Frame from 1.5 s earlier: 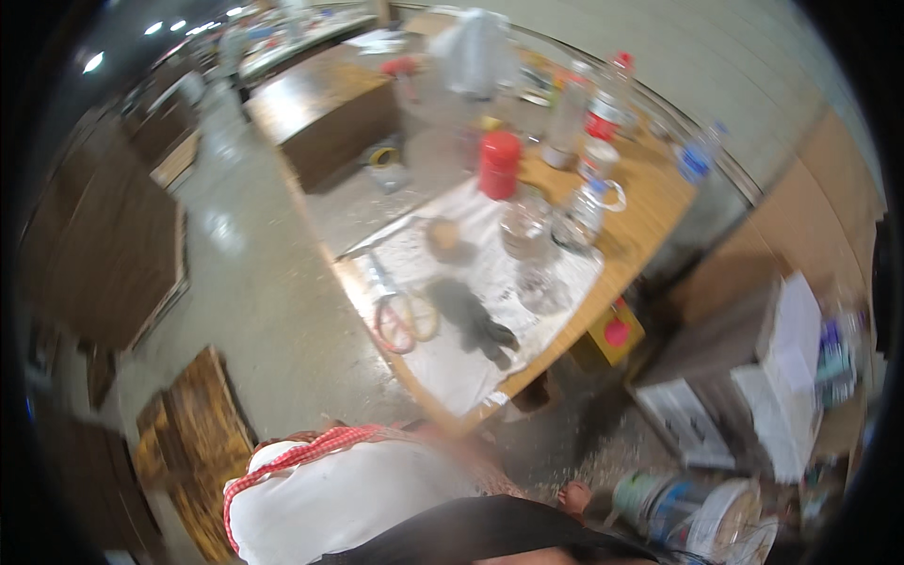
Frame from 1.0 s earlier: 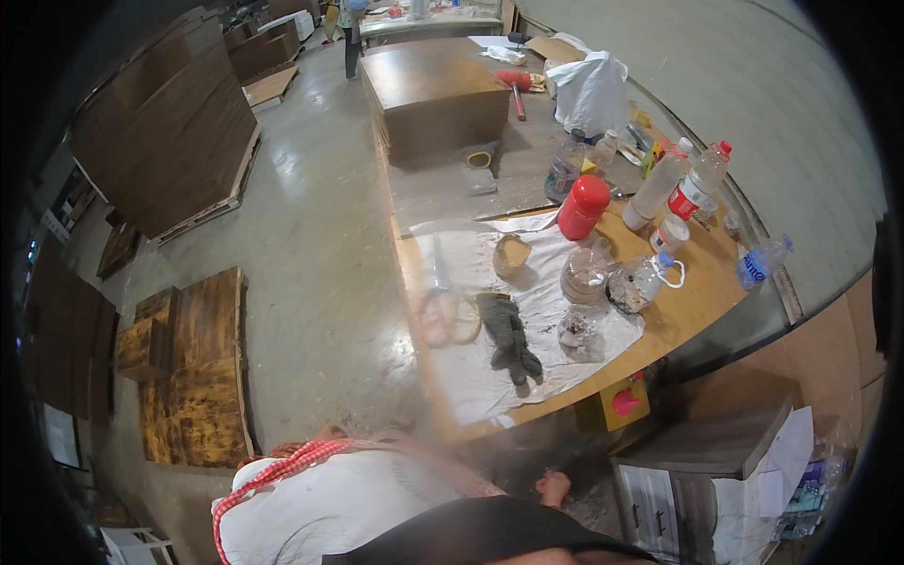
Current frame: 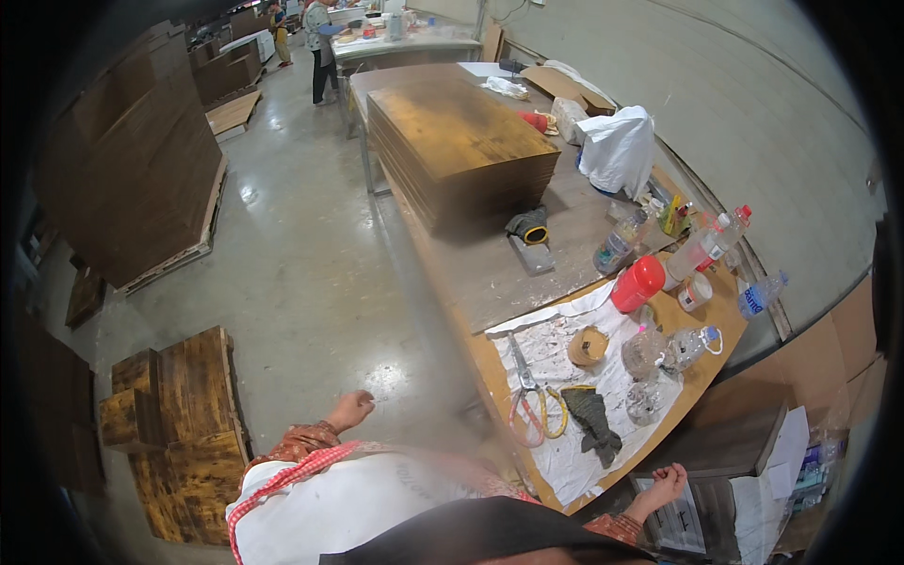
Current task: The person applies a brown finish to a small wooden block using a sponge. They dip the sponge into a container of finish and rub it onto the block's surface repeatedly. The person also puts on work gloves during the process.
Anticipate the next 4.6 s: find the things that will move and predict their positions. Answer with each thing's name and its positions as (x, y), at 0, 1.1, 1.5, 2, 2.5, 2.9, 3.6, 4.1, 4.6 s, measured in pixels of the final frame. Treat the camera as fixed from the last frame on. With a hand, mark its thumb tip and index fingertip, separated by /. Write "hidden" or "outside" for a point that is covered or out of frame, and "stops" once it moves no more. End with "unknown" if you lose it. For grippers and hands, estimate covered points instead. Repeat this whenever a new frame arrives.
yellow sponge: hidden hidden hidden (607, 182) (577, 188) (529, 290) (532, 331) stops
left hand: (370, 405)/(369, 399) (608, 212)/(612, 210) (606, 219)/(610, 221) (598, 167)/(597, 159) (540, 174)/(543, 161) (497, 281)/(507, 270) (503, 331)/(519, 314) (500, 333)/(510, 314) (497, 335)/(508, 314)
right hand: (673, 469)/(673, 465) outside outside (558, 553)/(559, 550) (576, 515)/(578, 510) (598, 427)/(604, 425) (608, 354)/(611, 354) (619, 353)/(621, 355) (607, 352)/(610, 355)

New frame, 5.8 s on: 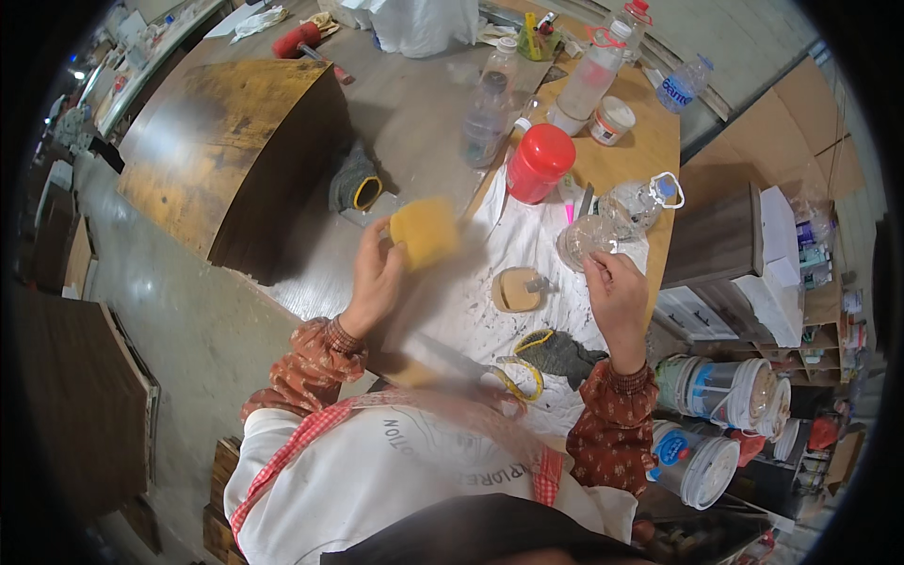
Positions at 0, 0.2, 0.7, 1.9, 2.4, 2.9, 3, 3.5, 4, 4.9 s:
yellow sponge: (425, 232) (435, 209) (439, 186) (427, 190) stops
gray work glove with yellow cuff: (559, 356) (559, 356) (559, 356) (582, 360) (465, 304) (443, 322) (430, 311) (458, 333) stops
gray work glove with yellow cuff: (355, 184) (355, 184) (355, 184) (355, 177) (285, 173) (319, 280) (334, 306) (428, 330) (395, 301) (347, 259)
left hand: (400, 245)/(395, 219) (403, 216)/(400, 189) (419, 181)/(422, 162) (347, 186)/(353, 176) (262, 139)/(261, 131) (302, 239)/(302, 223) (318, 258)/(312, 241) (418, 360)/(424, 342) (418, 354)/(414, 345) (368, 262)/(394, 257)
right hand: (586, 264)/(592, 255) (597, 271)/(603, 267) (612, 278)/(617, 278) (600, 365)/(601, 357) (487, 327)/(487, 306) (447, 325)/(446, 302) (444, 330)/(445, 307) (437, 303)/(434, 300) (415, 324)/(421, 314) (372, 340)/(356, 341)

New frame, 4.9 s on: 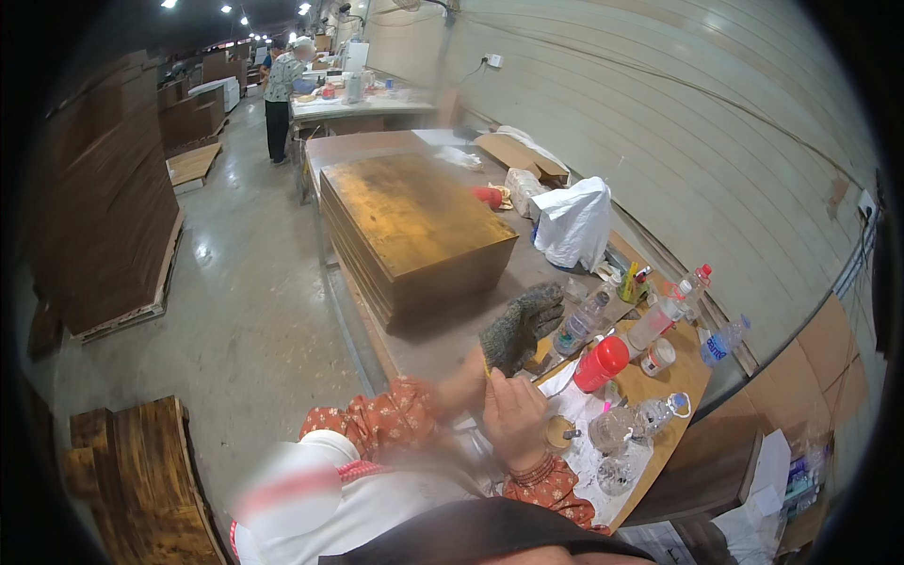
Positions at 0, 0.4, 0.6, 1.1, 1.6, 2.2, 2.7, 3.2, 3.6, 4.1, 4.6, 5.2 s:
gray work glove with yellow cuff: (498, 447) (498, 447) (498, 447) (498, 447) (498, 447) (501, 443) (500, 448) (485, 360) (482, 336) (498, 339) (467, 335) (468, 317)
gray work glove with yellow cuff: (520, 328) (509, 330) (505, 317) hidden hidden hidden hidden hidden hidden hidden hidden hidden
left hand: (505, 348)/(521, 353) (537, 303)/(552, 297) (521, 277)/(539, 266) (507, 370)/(563, 380) (504, 430)/(513, 424) (478, 431)/(508, 407) (474, 434)/(496, 415) (468, 331)/(486, 320) (463, 331)/(481, 308) (495, 355)/(516, 333) (426, 335)/(444, 316) (447, 316)/(452, 301)
right hand: (492, 382)/(494, 371) (473, 398)/(472, 379) (468, 409)/(464, 387) (491, 414)/(486, 407) (420, 431)/(422, 418) (584, 430)/(589, 433) (582, 435)/(584, 436) (573, 437)/(574, 437) (571, 434)/(575, 438) (577, 430)/(577, 433) (590, 435)/(590, 439) (569, 447)/(569, 444)

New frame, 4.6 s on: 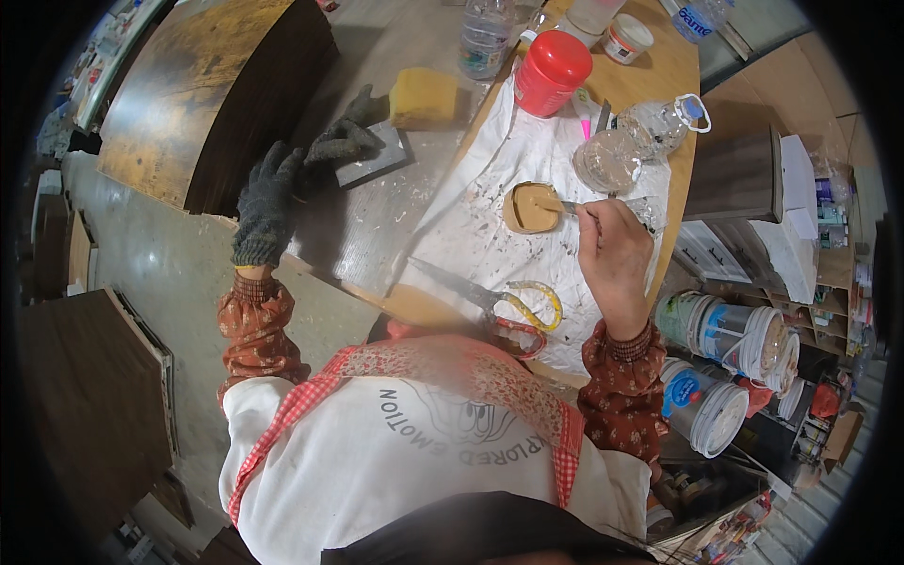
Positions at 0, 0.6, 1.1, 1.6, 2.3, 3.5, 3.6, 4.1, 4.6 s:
gray work glove with yellow cuff: (340, 143) (313, 135) (352, 205) (358, 218) (379, 267) (378, 246) (390, 216) (409, 219) (433, 209)
small metal stirring blade: (561, 206) (548, 218) (543, 219) (544, 227) stops
left hand: (295, 188)/(295, 150) (284, 163)/(277, 138) (362, 220)/(325, 162) (358, 225)/(353, 195) (407, 312)/(377, 283) (441, 306)/(429, 242) (467, 271)/(451, 217) (478, 278)/(483, 247) (483, 261)/(467, 226)
right hand: (583, 211)/(587, 215) (559, 226)/(558, 224) (558, 235)/(556, 236) (551, 233)/(552, 225) (424, 301)/(422, 284) (386, 202)/(335, 186) (382, 178)/(339, 158) (381, 180)/(332, 159) (477, 153)/(363, 130)

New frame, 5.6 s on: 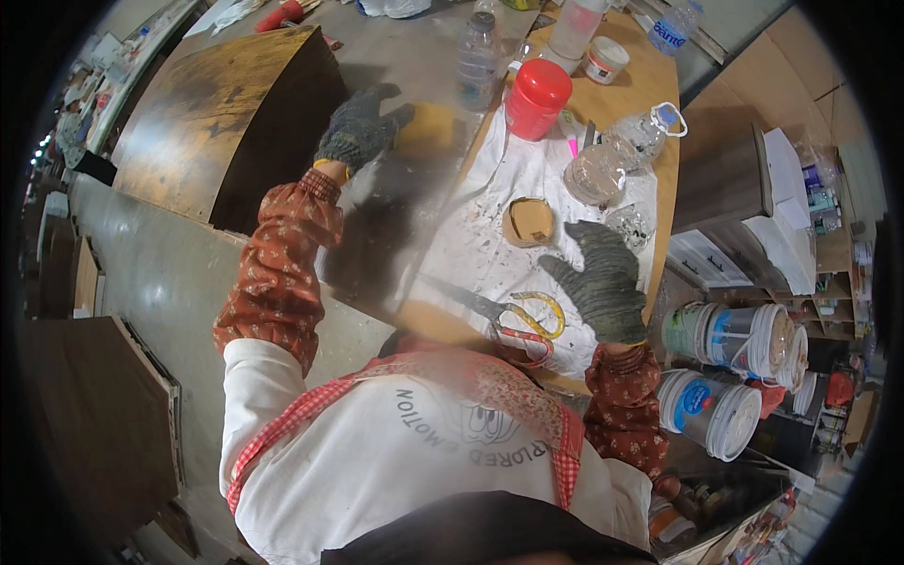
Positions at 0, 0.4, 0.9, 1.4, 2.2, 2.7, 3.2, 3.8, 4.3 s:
yellow sponge: (428, 130) (427, 134) (431, 109) (453, 215) (452, 239) (449, 241) (462, 249) (470, 251) (474, 253)
small metal stirring blade: (544, 240) (539, 236) (543, 228) (546, 219) (535, 221) (539, 224) (535, 222) (533, 222) (548, 214)
left hand: (408, 112)/(390, 91) (417, 142)/(418, 110) (430, 134)/(426, 79) (442, 219)/(453, 215) (445, 244)/(457, 228) (450, 246)/(453, 219) (467, 260)/(464, 229) (477, 262)/(473, 227) (477, 283)/(480, 252)
right hand: (556, 256)/(572, 231) (556, 251)/(549, 233) (555, 220)/(552, 212) (571, 231)/(558, 208) (553, 216)/(553, 209) (558, 226)/(554, 216) (556, 231)/(548, 215) (556, 227)/(550, 214) (563, 225)/(556, 210)

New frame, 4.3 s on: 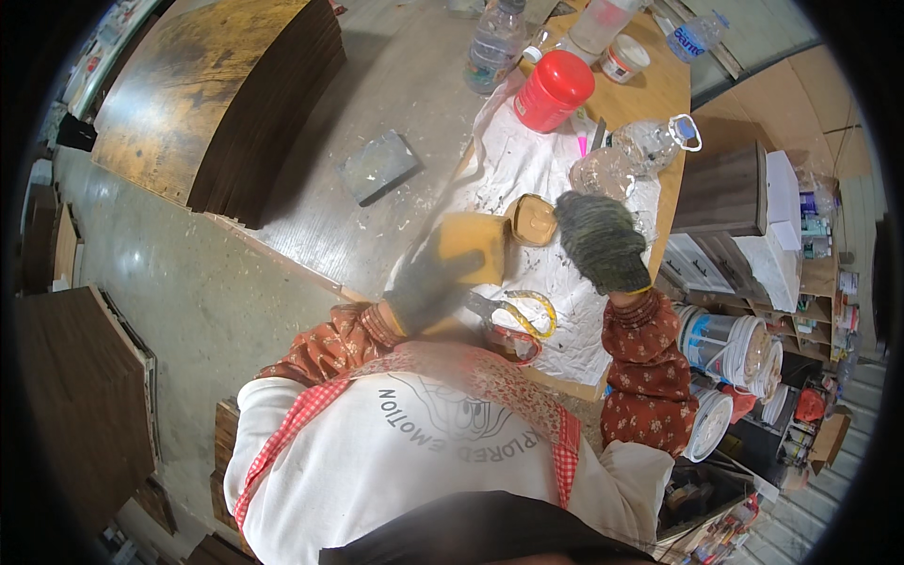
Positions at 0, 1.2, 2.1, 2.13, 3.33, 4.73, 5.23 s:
yellow sponge: (472, 247) (472, 248) (473, 248) (473, 247) (471, 247) (462, 273) (462, 273)
left hand: (472, 277)/(478, 246) (477, 271)/(483, 238) (479, 261)/(487, 237) (478, 260)/(487, 236) (480, 261)/(485, 226) (532, 244)/(536, 202) (525, 239)/(525, 203)

